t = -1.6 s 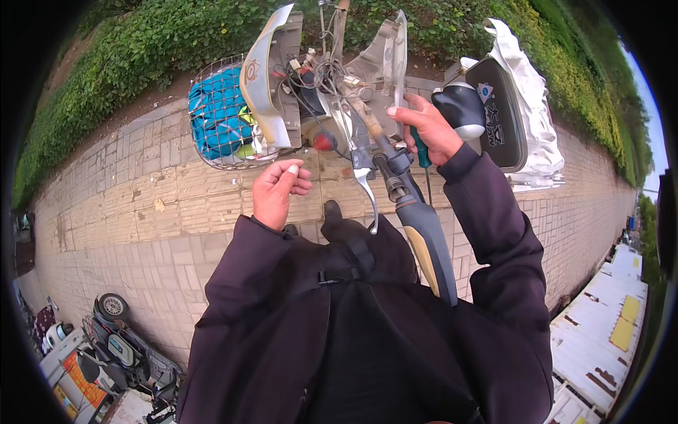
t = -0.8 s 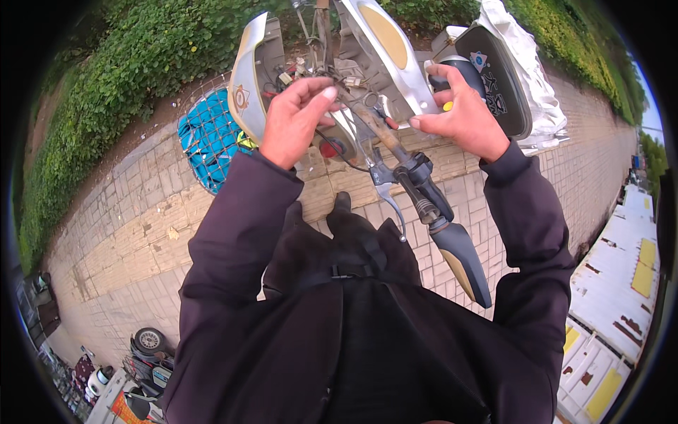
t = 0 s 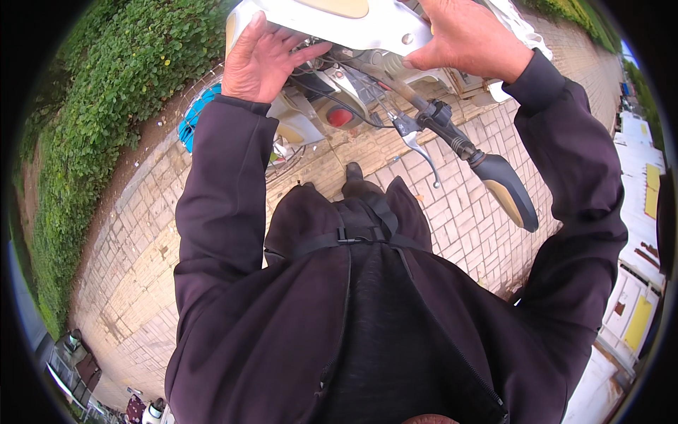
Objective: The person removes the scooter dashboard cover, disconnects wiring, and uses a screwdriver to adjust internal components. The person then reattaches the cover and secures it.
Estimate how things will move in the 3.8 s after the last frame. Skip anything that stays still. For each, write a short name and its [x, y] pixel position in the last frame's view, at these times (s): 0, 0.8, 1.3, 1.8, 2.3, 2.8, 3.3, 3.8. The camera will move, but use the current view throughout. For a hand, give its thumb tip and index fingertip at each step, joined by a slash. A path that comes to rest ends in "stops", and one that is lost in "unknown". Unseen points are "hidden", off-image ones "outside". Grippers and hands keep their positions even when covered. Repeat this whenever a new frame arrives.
silver scooter dashboard cover: [334, 16] [272, 40] [265, 49] [271, 63] [286, 71] [291, 73] [286, 78] [269, 84]
green-handled screwdriver: hidden hidden [413, 69] [387, 50] [384, 45] [367, 30] [355, 23] [373, 41]
left hand: [276, 13]/outside [223, 51]/[233, 35] [223, 68]/[228, 54] [233, 80]/[237, 67] [231, 91]/[234, 75] [254, 102]/[245, 90] [265, 115]/[252, 103] [234, 117]/[225, 103]
right hand: [415, 53]/outside [442, 77]/[443, 79] [386, 32]/[376, 39] [362, 13]/[352, 15] [350, 12]/[345, 18] [328, 5]/[320, 9] [312, 1]/[305, 6] [336, 26]/[332, 31]

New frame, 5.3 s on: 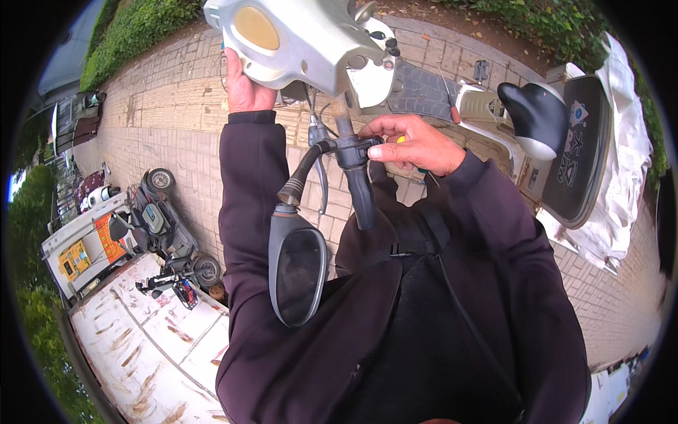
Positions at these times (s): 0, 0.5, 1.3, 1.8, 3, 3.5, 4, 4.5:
silver scooter dashboard cover: [288, 38] [276, 37] [279, 42] [293, 28] [361, 10] [366, 15] [374, 9] [370, 14]
green-handled screwdriver: [415, 161] [423, 96] [426, 39] [433, 87] hidden [491, 203] [472, 215] [456, 225]
left hand: [226, 50]/[246, 32] [221, 53]/[238, 38] [215, 61]/[235, 45] [231, 44]/[247, 27] outside outside [332, 17]/[352, 18] [364, 49]/[376, 34]
right hand: [375, 150]/[367, 139] [407, 69]/[413, 67] [383, 42]/[379, 40] [411, 38]/[398, 44] [368, 112]/[440, 57] [418, 108]/[429, 99] [425, 115]/[428, 107] [417, 113]/[421, 106]

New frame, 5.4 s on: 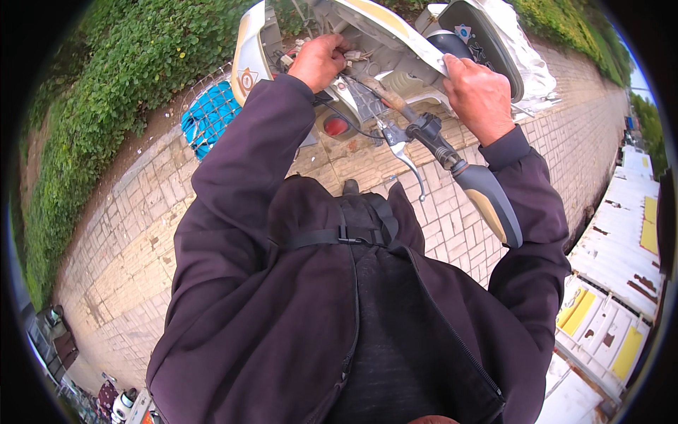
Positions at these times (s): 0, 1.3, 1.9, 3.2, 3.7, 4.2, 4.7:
silver scooter dashboard cover: [387, 37] [379, 36] [386, 47] [395, 53] stops
green-handled screwdriver: [519, 109] hidden hidden hidden hidden hidden [438, 137]
left hand: [343, 63]/[348, 49] [329, 23]/[333, 25] [364, 8]/[365, 13] [392, 13]/[388, 21] [396, 13]/[393, 23] [386, 6]/[386, 18] [385, 7]/[386, 11]
right hand: [451, 75]/[451, 66] [442, 104]/[440, 79] [432, 114]/[432, 85] [434, 100]/[434, 94] [423, 85]/[432, 65] [412, 99]/[421, 66] [413, 92]/[405, 110]

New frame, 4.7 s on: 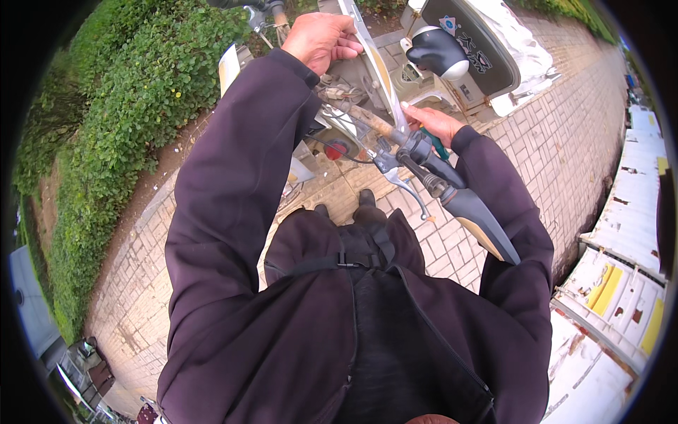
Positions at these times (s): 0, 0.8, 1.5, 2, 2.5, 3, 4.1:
silver scooter dashboard cover: [375, 66] [368, 70] [338, 68] [293, 87] [267, 100] [275, 109] [280, 112]
green-handled screwdriver: [436, 146] [423, 153] [453, 135] [428, 93] hidden hidden [231, 220]
left hand: [354, 26]/[356, 29] [345, 30]/[350, 33] [271, 65]/[270, 63] [236, 131]/[238, 129] [231, 153]/[239, 152] [247, 167]/[247, 161] [227, 212]/[231, 223]
right hand: [404, 105]/[400, 123] [398, 123]/[386, 133] [424, 105]/[414, 106] [396, 109]/[391, 70] [354, 78]/[340, 43] [366, 63]/[359, 40] [247, 316]/[221, 309]

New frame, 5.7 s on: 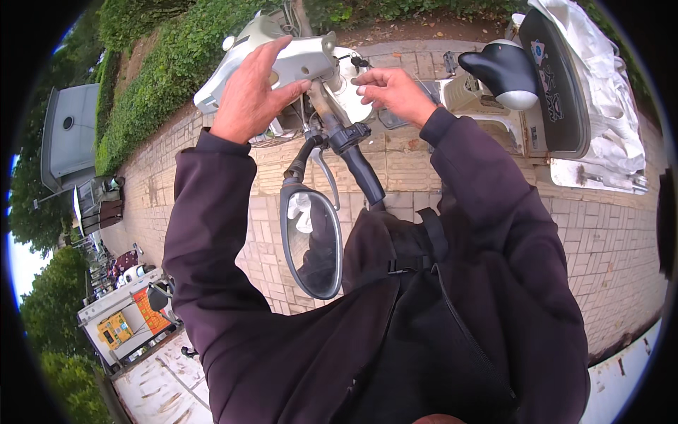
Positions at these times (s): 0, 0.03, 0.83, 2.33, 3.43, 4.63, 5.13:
silver scooter dashboard cover: [270, 64] [271, 59] [254, 45] [245, 60] [244, 55] [245, 71] [249, 70]
left hand: [301, 87]/[287, 46] [309, 79]/[296, 31] [315, 77]/[296, 33] [292, 80]/[253, 37] [302, 82]/[260, 36] [279, 62]/[226, 25] [296, 84]/[252, 34]
right hand: [363, 90]/[356, 85] [361, 92]/[354, 87] [342, 66]/[337, 64] [290, 71]/[287, 75] [298, 80]/[285, 74] [297, 70]/[287, 70] [293, 72]/[285, 63]

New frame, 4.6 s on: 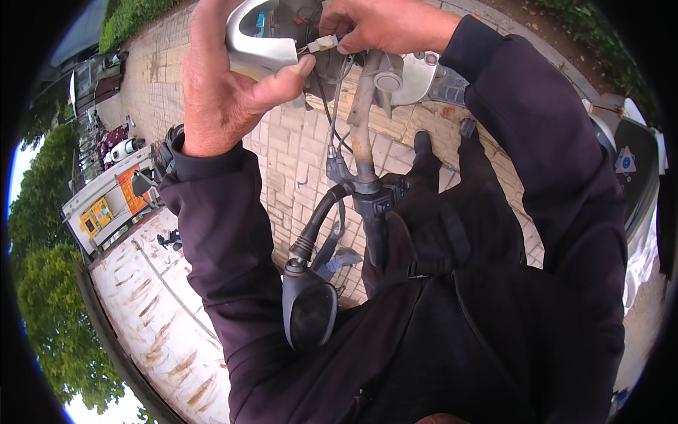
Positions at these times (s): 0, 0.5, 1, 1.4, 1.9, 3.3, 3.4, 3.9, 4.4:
silver scooter dashboard cover: [260, 37] [264, 45] [265, 50] [269, 52] [276, 50] [295, 21] [293, 23] [287, 26] [287, 26]
white wiring connector with wires: [323, 43] [325, 42] [322, 41] [323, 42] [326, 42] hidden hidden [336, 29] [320, 41]
left hand: [317, 65]/outside [335, 109]/[270, 5] [335, 102]/outside [337, 101]/outside [335, 104]/outside [256, 74]/[237, 68] [267, 69]/[247, 57] [196, 232]/[198, 208] [386, 110]/[310, 94]
right hand: [347, 43]/[333, 33] [340, 41]/[333, 23] [347, 40]/[340, 26] [348, 42]/[335, 30] [352, 43]/[340, 41] [347, 44]/[341, 33] [346, 46]/[341, 36] [342, 42]/[343, 36] [330, 46]/[324, 39]

